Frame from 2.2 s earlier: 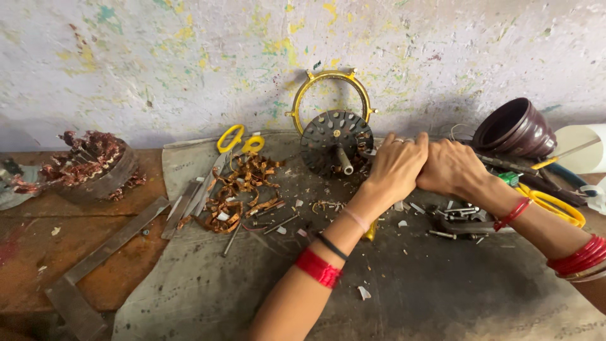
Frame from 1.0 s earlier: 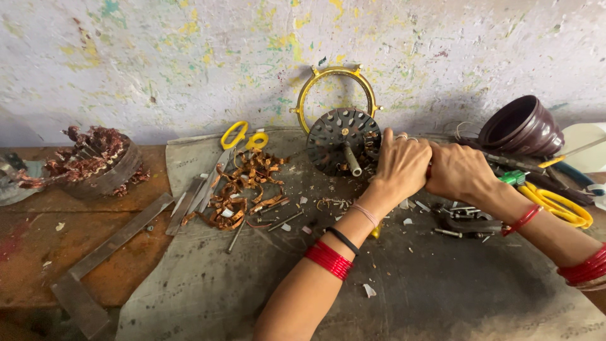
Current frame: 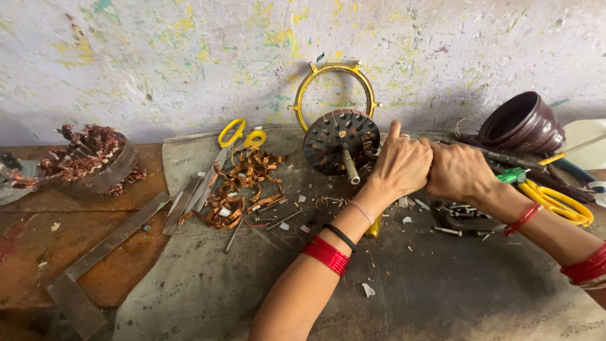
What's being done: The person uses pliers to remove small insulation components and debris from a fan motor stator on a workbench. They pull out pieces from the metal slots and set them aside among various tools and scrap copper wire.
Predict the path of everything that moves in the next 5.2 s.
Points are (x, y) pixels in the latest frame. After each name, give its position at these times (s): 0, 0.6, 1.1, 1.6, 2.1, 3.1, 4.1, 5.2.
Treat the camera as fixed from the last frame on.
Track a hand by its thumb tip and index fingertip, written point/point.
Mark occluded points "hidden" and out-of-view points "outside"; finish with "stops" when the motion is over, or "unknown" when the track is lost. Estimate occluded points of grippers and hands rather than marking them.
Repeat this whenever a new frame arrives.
red-handled pliers: (428, 167) (427, 168) (406, 158) (404, 155) (401, 148) (412, 151) (403, 152) (406, 159)
left hand: (417, 154)/(415, 160) (413, 165)/(413, 157) (363, 97)/(346, 81) (367, 109)/(347, 113) (353, 106)/(320, 128) (361, 110)/(331, 125) (363, 108)/(334, 126) (366, 109)/(337, 123)
right hand: (433, 173)/(434, 154) (430, 175)/(435, 162) (423, 170)/(430, 157) (427, 166)/(430, 145) (414, 152)/(423, 133) (419, 164)/(429, 137) (430, 163)/(422, 144) (411, 172)/(421, 161)

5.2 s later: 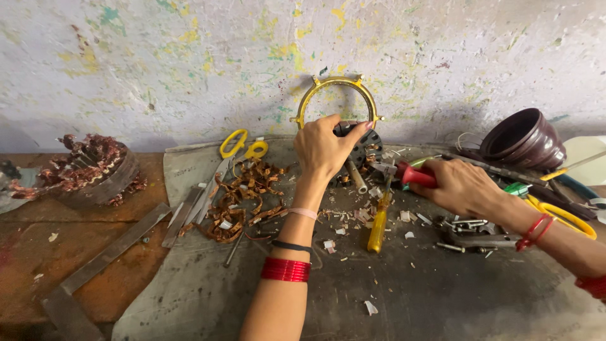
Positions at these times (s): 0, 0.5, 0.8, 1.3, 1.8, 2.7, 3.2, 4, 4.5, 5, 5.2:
red-handled pliers: (409, 174) (416, 172) (416, 171) (413, 169) (422, 172) (405, 165) (404, 168) (403, 159) (403, 164) (409, 165) (417, 172)
left hand: (370, 124)/(340, 137) (374, 128)/(342, 136) (378, 131)/(341, 142) (367, 123)/(340, 138) (365, 122)/(332, 142) (363, 121)/(333, 143) (363, 120)/(332, 139) (354, 115)/(321, 139) (358, 117)/(327, 138) (369, 120)/(335, 135) (379, 127)/(345, 137)
right hand: (415, 187)/(425, 177) (422, 180)/(435, 191) (424, 179)/(437, 189) (420, 179)/(430, 186) (443, 180)/(426, 158) (413, 179)/(423, 153) (420, 187)/(426, 165) (426, 169)/(422, 145) (426, 175)/(422, 161) (423, 173)/(415, 162) (430, 186)/(431, 187)

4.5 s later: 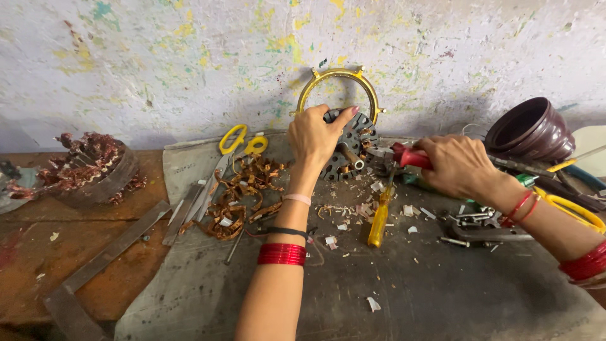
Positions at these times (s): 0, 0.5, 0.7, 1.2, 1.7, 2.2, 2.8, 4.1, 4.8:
black fan motor stator with shaft: (345, 145) (350, 145) (357, 147) (352, 145) (346, 145) stops
red-handled pliers: (404, 156) (411, 157) (419, 164) (423, 162) (411, 155) (405, 156) (406, 158) (389, 156) (433, 173)
left hand: (357, 109)/(326, 131) (368, 112)/(335, 128) (379, 118)/(344, 130) (368, 113)/(336, 129) (357, 110)/(327, 130) (360, 112)/(329, 133) (362, 112)/(330, 132) (418, 176)/(450, 131) (408, 161)/(427, 142)
right hand: (428, 167)/(423, 152) (425, 165)/(417, 154) (432, 178)/(434, 179) (432, 170)/(447, 179) (431, 170)/(430, 138) (421, 172)/(421, 144) (421, 171)/(425, 149) (429, 179)/(441, 166) (441, 182)/(442, 161)

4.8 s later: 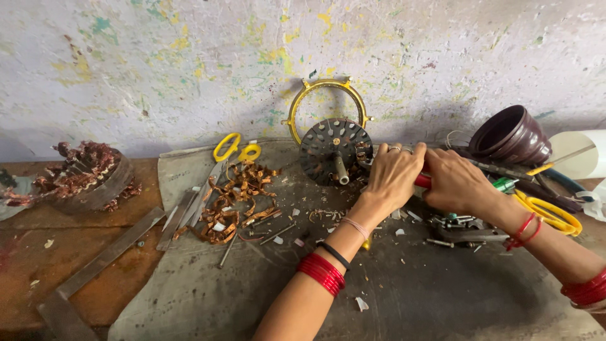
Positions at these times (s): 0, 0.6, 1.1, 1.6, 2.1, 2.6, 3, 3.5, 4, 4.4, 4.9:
red-handled pliers: (420, 177) (422, 177) (423, 180) (423, 179) (424, 178) (426, 181) (428, 179) (427, 178) (411, 174) (398, 170) (398, 172)
left hand: (396, 166)/(413, 148) (409, 176)/(408, 172) (412, 166)/(410, 163) (409, 171)/(408, 165) (414, 163)/(410, 164) (415, 166)/(411, 171) (415, 164)/(411, 167) (416, 165)/(413, 169) (417, 157)/(410, 129) (362, 129)/(337, 127) (367, 133)/(332, 142)
right hand: (427, 186)/(428, 166) (423, 183)/(427, 170) (424, 184)/(427, 168) (421, 183)/(421, 155) (421, 184)/(420, 157) (424, 184)/(418, 153) (425, 185)/(415, 151) (421, 179)/(419, 152) (424, 183)/(421, 156) (419, 183)/(419, 159) (409, 184)/(412, 182)

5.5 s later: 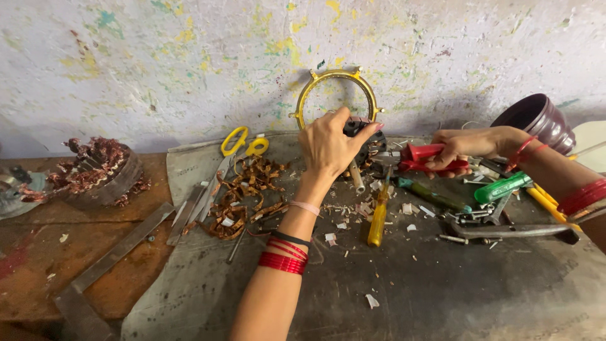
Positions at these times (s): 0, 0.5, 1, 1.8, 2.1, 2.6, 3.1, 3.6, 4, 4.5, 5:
black fan motor stator with shaft: (355, 151) (360, 156) (352, 147) (343, 148) (343, 148) (346, 149) (354, 151) (355, 151) (356, 151) (349, 150) (349, 149)
left hand: (380, 126)/(344, 133) (391, 135)/(357, 137) (371, 120)/(340, 126) (353, 113)/(331, 129) (354, 113)/(334, 128) (359, 117)/(338, 128) (374, 122)/(351, 128) (373, 122)/(349, 127) (376, 125)/(350, 129) (361, 117)/(333, 133) (360, 118)/(336, 128)
right hand: (428, 170)/(439, 178) (435, 164)/(426, 178) (433, 174)/(434, 179) (417, 173)/(418, 138) (418, 170)/(417, 139) (417, 172)/(419, 141) (431, 173)/(427, 144) (435, 176)/(433, 148) (430, 182)/(438, 170) (420, 173)/(429, 145) (431, 175)/(436, 150)

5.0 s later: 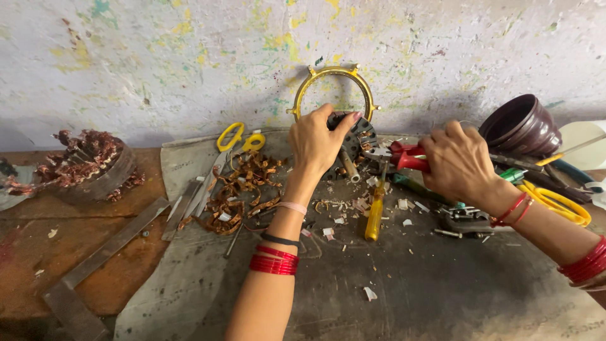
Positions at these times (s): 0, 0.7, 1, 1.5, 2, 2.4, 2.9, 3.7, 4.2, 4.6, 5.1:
left hand: (359, 115)/(334, 125) (350, 112)/(342, 113) (345, 108)/(338, 109) (347, 110)/(337, 110) (350, 111)/(340, 110) (351, 111)/(341, 111) stops
right hand: (426, 173)/(432, 148) (436, 166)/(423, 160) (440, 160)/(429, 143) (434, 162)/(420, 146) (433, 159)/(422, 138) (434, 158)/(429, 139) (437, 165)/(434, 144) (430, 165)/(433, 151) (435, 163)/(421, 133) (433, 169)/(425, 134) (431, 166)/(430, 145)

